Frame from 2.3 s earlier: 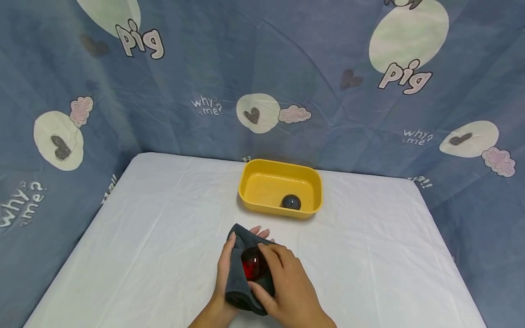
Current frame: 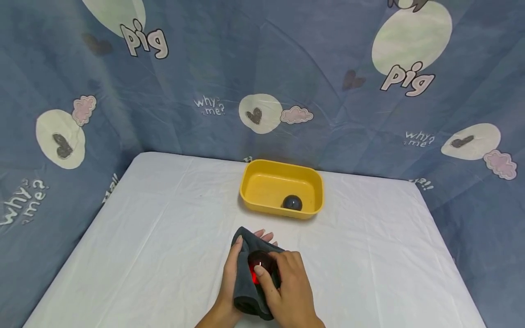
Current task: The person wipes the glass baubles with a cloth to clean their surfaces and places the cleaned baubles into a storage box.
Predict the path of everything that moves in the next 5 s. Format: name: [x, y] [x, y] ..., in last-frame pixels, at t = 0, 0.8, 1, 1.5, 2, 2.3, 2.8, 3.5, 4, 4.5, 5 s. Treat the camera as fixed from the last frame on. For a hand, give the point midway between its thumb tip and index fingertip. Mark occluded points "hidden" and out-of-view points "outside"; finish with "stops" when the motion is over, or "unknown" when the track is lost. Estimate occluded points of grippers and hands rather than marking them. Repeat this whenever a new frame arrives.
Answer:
red glass ball: [262, 266] [260, 262] [259, 263] [259, 260] [257, 261] [257, 260] [255, 262] [258, 261] [259, 265] [277, 245] [287, 215]
left hand: [245, 230] [243, 227] [243, 228] [242, 227] [239, 227] [238, 227] [238, 227] [239, 228] [239, 229] [234, 229] [226, 230]
right hand: [253, 259] [250, 259] [251, 259] [249, 258] [248, 259] [248, 257] [244, 263] [249, 260] [250, 258] [273, 237] [283, 212]

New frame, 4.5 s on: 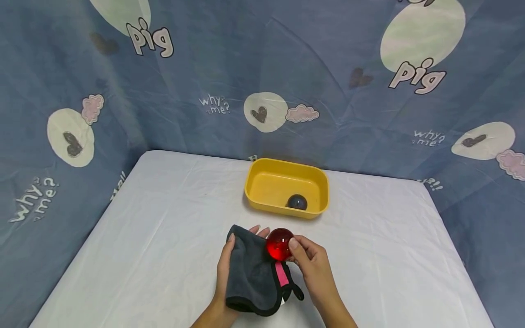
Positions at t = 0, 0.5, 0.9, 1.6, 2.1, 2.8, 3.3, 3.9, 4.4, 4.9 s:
red glass ball: [281, 244] [291, 214] [294, 183] [277, 193] [274, 197] stops
dark grey cloth with pink tag: [257, 272] [248, 271] [241, 269] [235, 265] [234, 266] [236, 267] [230, 266] [225, 264] [210, 259] [204, 259]
left hand: [239, 228] [230, 228] [222, 230] [217, 230] [218, 229] [220, 230] [216, 230] [210, 228] [198, 225] [192, 225]
right hand: [277, 237] [287, 211] [287, 182] [266, 195] [264, 200] [264, 201] [265, 201] [279, 193] [310, 215] [319, 237]

